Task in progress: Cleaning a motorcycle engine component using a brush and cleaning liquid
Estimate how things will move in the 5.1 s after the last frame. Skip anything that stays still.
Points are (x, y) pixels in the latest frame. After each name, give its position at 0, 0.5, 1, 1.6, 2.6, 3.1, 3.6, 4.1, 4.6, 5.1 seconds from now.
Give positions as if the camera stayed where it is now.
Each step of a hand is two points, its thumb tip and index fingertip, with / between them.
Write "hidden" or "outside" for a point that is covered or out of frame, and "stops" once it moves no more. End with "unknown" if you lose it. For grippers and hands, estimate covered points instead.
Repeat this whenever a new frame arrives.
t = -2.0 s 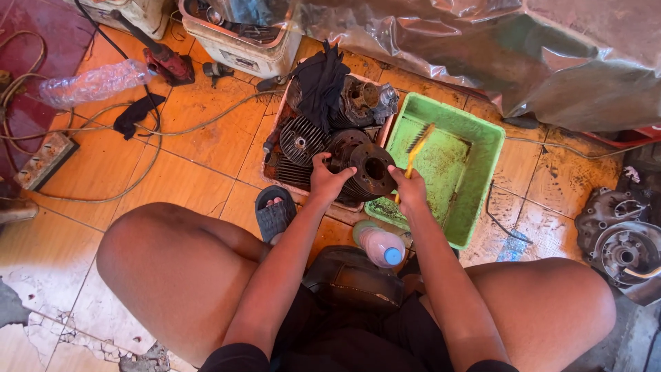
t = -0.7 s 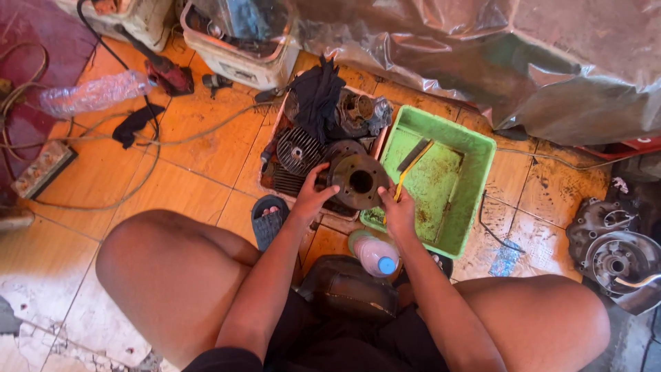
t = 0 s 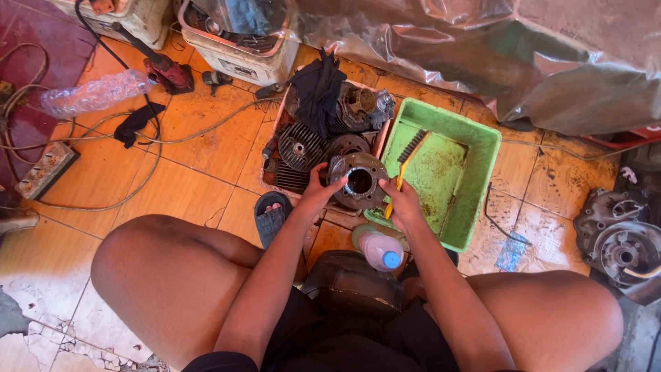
yellow-handled wire brush: (404, 168) (410, 172) (412, 169) (403, 172) (400, 155) (388, 169) (398, 161) (398, 161) (402, 167) (403, 166)
left hand: (348, 177)/(327, 165) (360, 155)/(327, 168) (355, 153)/(332, 161) (348, 162)/(330, 165) (346, 159)/(325, 166) (349, 159)/(328, 166) (343, 218)/(345, 205) (369, 142)/(381, 127) (345, 139)/(355, 133) (351, 239)/(357, 236)
right hand: (381, 180)/(391, 190) (386, 175)/(395, 182) (388, 175)/(397, 184) (382, 184)/(391, 190) (397, 172)/(408, 180) (377, 169)/(383, 165) (375, 169)/(385, 167) (374, 171)/(382, 164) (366, 173)/(377, 163) (367, 173)/(377, 164)

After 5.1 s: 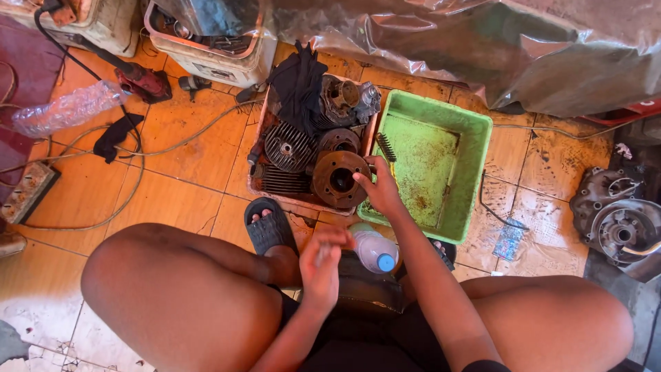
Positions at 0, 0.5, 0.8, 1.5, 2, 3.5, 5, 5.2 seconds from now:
rusty engine cylinder block: (342, 180) (345, 181) (351, 179) (350, 179) (350, 178) (350, 177) (357, 177) (358, 175)
plastic bottle with blue cap: (373, 249) (373, 249) (373, 249) (367, 249) (393, 208) (424, 200) (371, 274) (360, 258)
left hand: (338, 249)/(345, 245) (327, 182)/(326, 171) (334, 182)/(319, 164) (329, 179)/(321, 159) (328, 175)/(322, 157) (318, 168)/(326, 158) stops
right hand: (354, 172)/(364, 162) (358, 174)/(366, 163) (368, 176)/(370, 167) (368, 265)/(360, 229) (390, 218)/(395, 187) (403, 200)/(409, 181) (355, 243)/(361, 247) (351, 223)/(352, 230)

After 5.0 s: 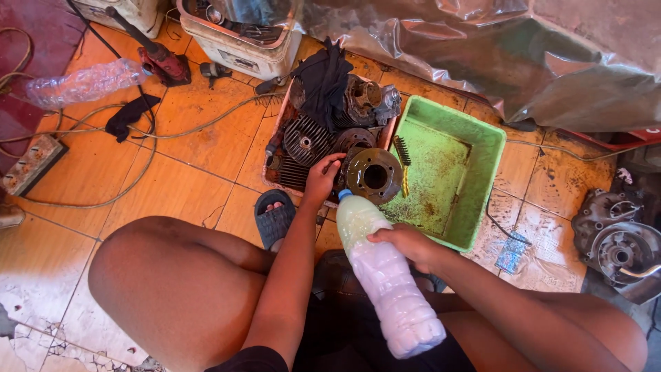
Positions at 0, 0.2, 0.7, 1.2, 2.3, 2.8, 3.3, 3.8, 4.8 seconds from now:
yellow-handled wire brush: (405, 165) (405, 165) (405, 165) (405, 165) (405, 165) (405, 165) (400, 166) (412, 136) (373, 181)
plastic bottle with blue cap: (384, 271) (373, 254) (409, 281) (440, 279) (394, 242) (381, 241) stops
right hand: (370, 239)/(373, 244) (367, 219)/(365, 227) (394, 249)/(394, 254) (424, 244)/(426, 247) (394, 257)/(399, 227) (395, 252)/(387, 226) (395, 181)/(406, 173) (417, 155)/(416, 141) (396, 206)/(379, 188)

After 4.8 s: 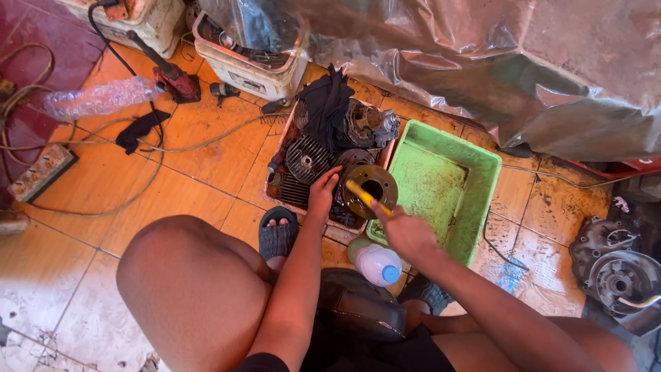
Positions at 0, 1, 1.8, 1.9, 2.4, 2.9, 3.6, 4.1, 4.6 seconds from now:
rusty engine cylinder block: (369, 191) (368, 192) (369, 191) (368, 192) (369, 192) (371, 194) (370, 192) (370, 195) (421, 211)
yellow-handled wire brush: (370, 200) (378, 191) (373, 217) (375, 212) (377, 220) (381, 220) (410, 178) (404, 180) (472, 202)
left hand: (336, 175)/(339, 165) (337, 177)/(341, 169) (336, 177)/(341, 170) (335, 177)/(342, 170) (362, 177)/(342, 170) (357, 190)/(343, 172) (356, 187)/(338, 174) (333, 174)/(330, 175) (349, 218)/(348, 198)
right hand: (391, 225)/(375, 207) (392, 216)/(379, 197) (403, 242)/(382, 224) (405, 241)/(383, 220) (406, 248)/(385, 228) (399, 244)/(391, 230) (379, 193)/(402, 197) (374, 196)/(392, 197) (422, 218)/(436, 221)

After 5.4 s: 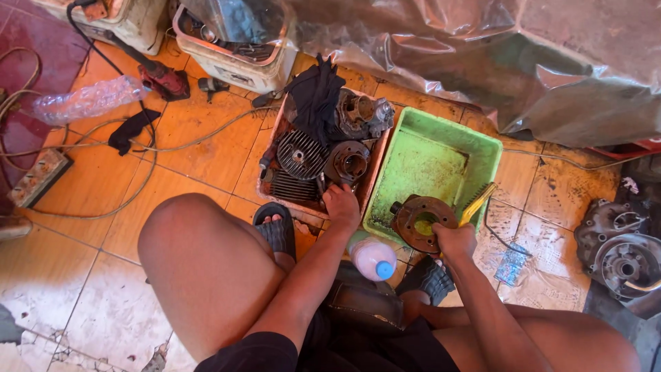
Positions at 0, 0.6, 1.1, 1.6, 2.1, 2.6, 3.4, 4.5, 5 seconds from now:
rusty engine cylinder block: (424, 223) (404, 224) (370, 208) (352, 207) (350, 204) stops
yellow-handled wire brush: (473, 208) (455, 200) (408, 174) (384, 172) (379, 166) (373, 167) (368, 172) (383, 204) (383, 196)
small silver carburetor: (328, 186) (337, 153) (343, 153) stops
left hand: (347, 200)/(344, 191) (347, 167)/(326, 139) (338, 168)/(348, 137) (332, 167)/(315, 156) (336, 183)/(319, 185) (338, 179)/(315, 183) (342, 180)/(332, 176) (333, 174)/(333, 171) (337, 174)/(333, 171)
right hand: (430, 227)/(453, 230) (416, 229)/(437, 229) (379, 208)/(395, 205) (361, 207)/(378, 200) (354, 204)/(377, 192) (354, 199)/(376, 192) (361, 200)/(376, 196) (394, 218)/(400, 234) (390, 209)/(398, 223)

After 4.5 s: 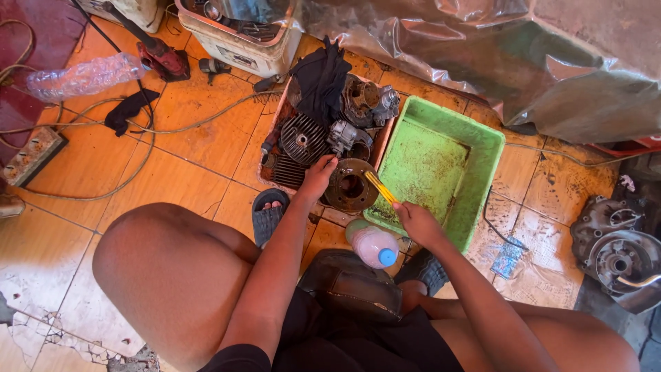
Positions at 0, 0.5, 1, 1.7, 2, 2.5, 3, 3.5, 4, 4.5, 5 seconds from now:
yellow-handled wire brush: (384, 191) (385, 183) (377, 185) (377, 182) (354, 188) (353, 180) (364, 211) (352, 205) (351, 207) (356, 207) (357, 202)
left hand: (336, 158)/(335, 156) (340, 159)/(336, 156) (339, 158)/(335, 156) (327, 155)/(331, 157) (312, 149)/(334, 156) (318, 150)/(333, 154) (340, 162)/(335, 158) (343, 161)/(336, 158) stops
right hand: (395, 205)/(400, 221) (392, 196)/(399, 210) (384, 200)/(387, 222) (387, 193)/(394, 216) (366, 198)/(373, 213) (363, 192)/(372, 204) (378, 219)/(387, 228) (364, 211)/(376, 222) stops

